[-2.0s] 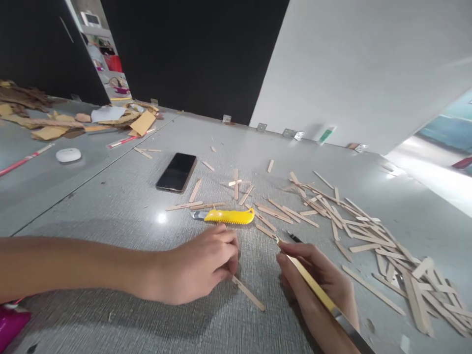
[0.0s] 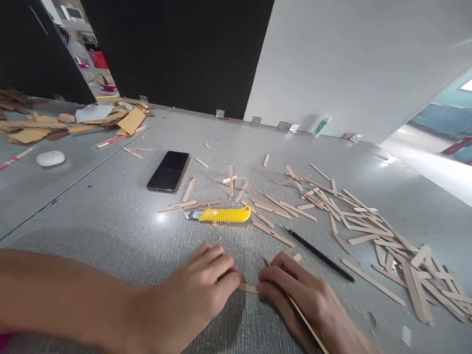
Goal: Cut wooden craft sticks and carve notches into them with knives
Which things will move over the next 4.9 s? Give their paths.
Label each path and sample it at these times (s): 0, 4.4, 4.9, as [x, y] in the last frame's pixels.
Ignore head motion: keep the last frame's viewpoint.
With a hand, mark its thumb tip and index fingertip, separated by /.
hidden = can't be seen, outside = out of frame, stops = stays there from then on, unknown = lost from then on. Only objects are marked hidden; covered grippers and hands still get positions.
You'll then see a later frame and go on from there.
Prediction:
notched wooden craft stick: [249, 288] [264, 326] [278, 306]
left hand: [229, 289]/[243, 287] [266, 315]/[278, 290] [263, 297]/[255, 322]

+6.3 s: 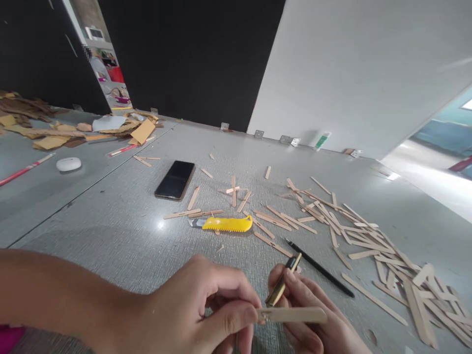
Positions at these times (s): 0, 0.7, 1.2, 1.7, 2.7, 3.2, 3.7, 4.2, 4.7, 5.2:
slim gold and black craft knife: [284, 280] [365, 308] [334, 320] [311, 329] [310, 331] [312, 324] [315, 328] [313, 321] [317, 315] [318, 334]
notched wooden craft stick: [274, 315] [269, 300] [250, 317] [249, 310] [253, 311] [253, 310] [253, 310] [253, 311] [253, 311] [251, 297]
left hand: [273, 322]/[247, 339] [254, 303]/[245, 323] [239, 293]/[244, 301] [235, 349]/[250, 329] [246, 350]/[261, 316] [246, 348]/[262, 313] [247, 346]/[261, 312] [245, 345]/[262, 312] [246, 353]/[260, 315] [249, 346]/[239, 318]
right hand: [283, 263]/[267, 276] [318, 267]/[298, 257] unknown

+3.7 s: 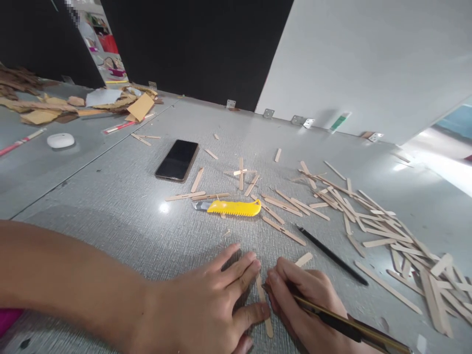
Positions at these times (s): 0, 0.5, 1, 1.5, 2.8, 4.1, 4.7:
slim gold and black craft knife: [333, 320] [333, 314] [336, 307] [338, 326] [314, 330] [322, 329] [316, 333]
notched wooden craft stick: [263, 296] [263, 297] [262, 297] [261, 284] [254, 291] stops
left hand: [257, 332]/[271, 298] [255, 331]/[273, 298] [256, 339]/[270, 301] [259, 333]/[248, 303] [235, 298]/[229, 307] stops
right hand: [269, 270]/[287, 306] [268, 269]/[286, 303] [269, 264]/[288, 303] [269, 280]/[285, 313] [262, 280]/[278, 315] [261, 276]/[277, 315] [261, 278]/[281, 314]

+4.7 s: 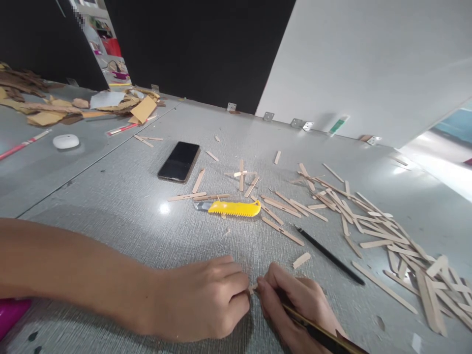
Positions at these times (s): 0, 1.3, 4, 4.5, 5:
slim gold and black craft knife: [313, 328] [320, 320] hidden [306, 302] [294, 279]
notched wooden craft stick: [253, 288] [253, 289] [280, 291] [270, 289] [268, 243]
left hand: [236, 293]/[231, 303] [234, 293]/[232, 303] [270, 326]/[280, 319] [287, 336]/[272, 257] [277, 257]/[262, 246]

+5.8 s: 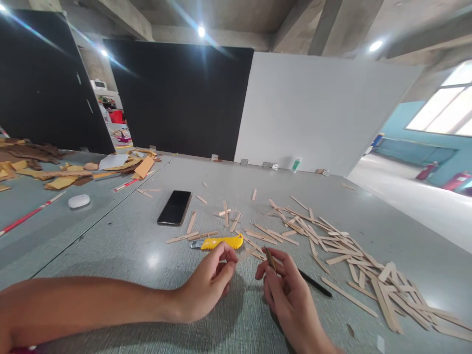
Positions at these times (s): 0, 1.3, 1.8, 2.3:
slim gold and black craft knife: [271, 262] [270, 314] [266, 297] [261, 282]
notched wooden craft stick: [235, 261] [241, 277] [244, 283] [247, 290]
left hand: [240, 259]/[235, 264] [246, 282]/[236, 312] [252, 296]/[234, 318] [255, 302]/[236, 324]
right hand: [266, 263]/[261, 257] [262, 303]/[246, 277] unknown

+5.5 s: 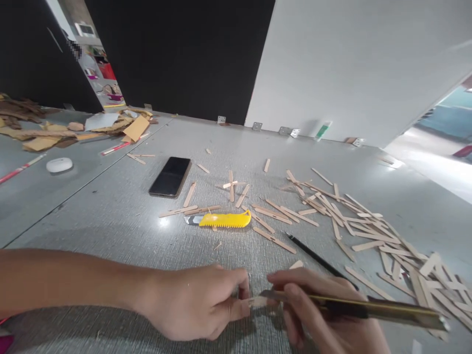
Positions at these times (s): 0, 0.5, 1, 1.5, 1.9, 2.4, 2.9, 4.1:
slim gold and black craft knife: hidden [315, 326] [326, 322] [326, 331] [330, 340] [322, 347] [326, 342] [303, 284]
notched wooden craft stick: [257, 302] [246, 291] [250, 310] [250, 308] [250, 309] [248, 310] [248, 304] [250, 302]
left hand: [256, 304]/[238, 316] [247, 291]/[231, 300] [243, 304]/[222, 318] [244, 303]/[220, 316] [243, 301]/[220, 317] [242, 301]/[219, 317] [241, 309]/[231, 309] [234, 287]/[233, 292]

